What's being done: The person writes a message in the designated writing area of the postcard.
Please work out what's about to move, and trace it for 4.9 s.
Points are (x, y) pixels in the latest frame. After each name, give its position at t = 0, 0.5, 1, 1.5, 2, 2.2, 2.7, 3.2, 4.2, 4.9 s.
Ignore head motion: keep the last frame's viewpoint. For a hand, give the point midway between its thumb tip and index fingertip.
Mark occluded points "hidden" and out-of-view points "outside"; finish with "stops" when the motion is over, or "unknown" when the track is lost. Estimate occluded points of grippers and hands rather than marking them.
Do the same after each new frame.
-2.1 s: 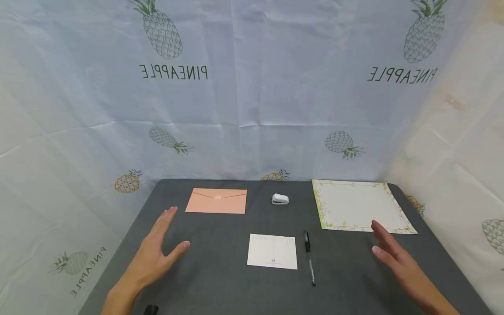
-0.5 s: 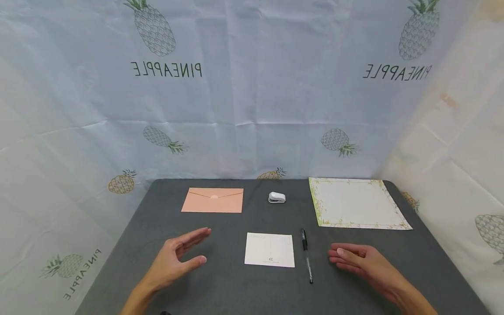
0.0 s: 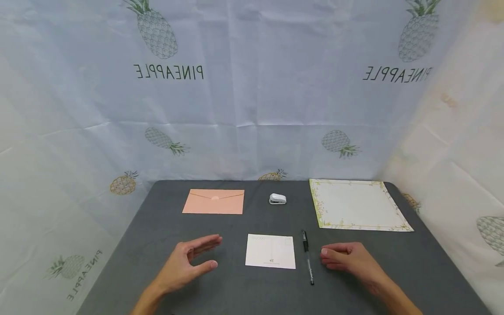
clear pen with black grip: (309, 261) (309, 261) (308, 261) (311, 254) (302, 257) (295, 264) (285, 267) (286, 258) (288, 263) (289, 264)
black pen cap: (305, 237) (305, 237) (304, 237) (298, 231) (279, 244) (271, 254) (262, 263) stops
left hand: (216, 253) (229, 256) (240, 256) (245, 259) (255, 256) (260, 256) (264, 267) (263, 263) (267, 266) (267, 268)
right hand: (324, 255) (312, 261) (308, 265) (311, 258) (302, 261) (295, 268) (287, 270) (290, 261) (275, 262) (275, 265)

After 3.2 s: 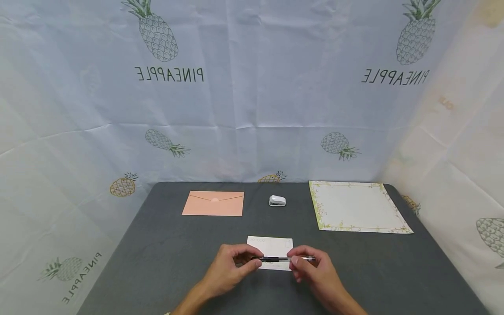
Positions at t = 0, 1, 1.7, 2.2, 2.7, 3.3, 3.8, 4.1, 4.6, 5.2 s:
clear pen with black grip: (285, 259) (288, 264) (288, 265) (290, 270) (322, 259) (323, 256) (320, 249) (320, 247) (320, 244) (316, 242)
black pen cap: (259, 259) (259, 261) (259, 263) (252, 264) (230, 241) (230, 245) (226, 246) (218, 242) (207, 244) (204, 250)
left hand: (263, 265) (267, 267) (266, 269) (265, 274) (233, 250) (233, 250) (228, 251) (221, 246) (208, 248) (203, 251)
right hand: (290, 262) (275, 263) (274, 267) (275, 272) (304, 263) (307, 255) (303, 250) (304, 247) (303, 244) (299, 242)

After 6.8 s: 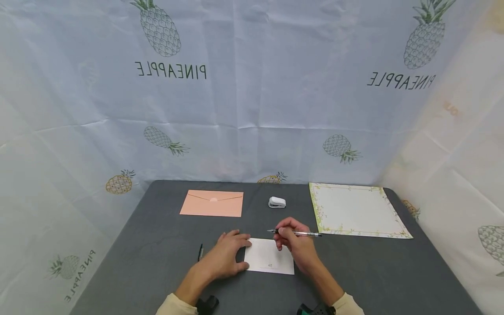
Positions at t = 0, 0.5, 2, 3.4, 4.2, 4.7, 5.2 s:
clear pen with black grip: (295, 233) (279, 237) (272, 247) (272, 248) (272, 248) (272, 247) (277, 247)
right hand: (278, 232) (264, 241) (260, 250) (261, 250) (261, 251) (261, 251) (265, 249)

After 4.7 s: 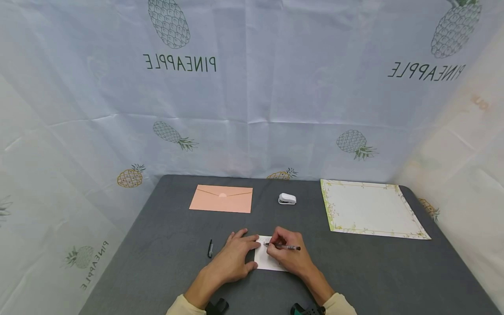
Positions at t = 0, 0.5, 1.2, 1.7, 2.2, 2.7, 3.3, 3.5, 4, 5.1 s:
clear pen with black grip: (283, 246) (287, 246) (285, 245) (286, 246) (285, 246) (286, 246) (287, 246) (287, 246) (287, 246) (293, 245)
right hand: (271, 249) (275, 248) (274, 248) (274, 249) (274, 249) (275, 249) (275, 248) (275, 248) (277, 249) (281, 247)

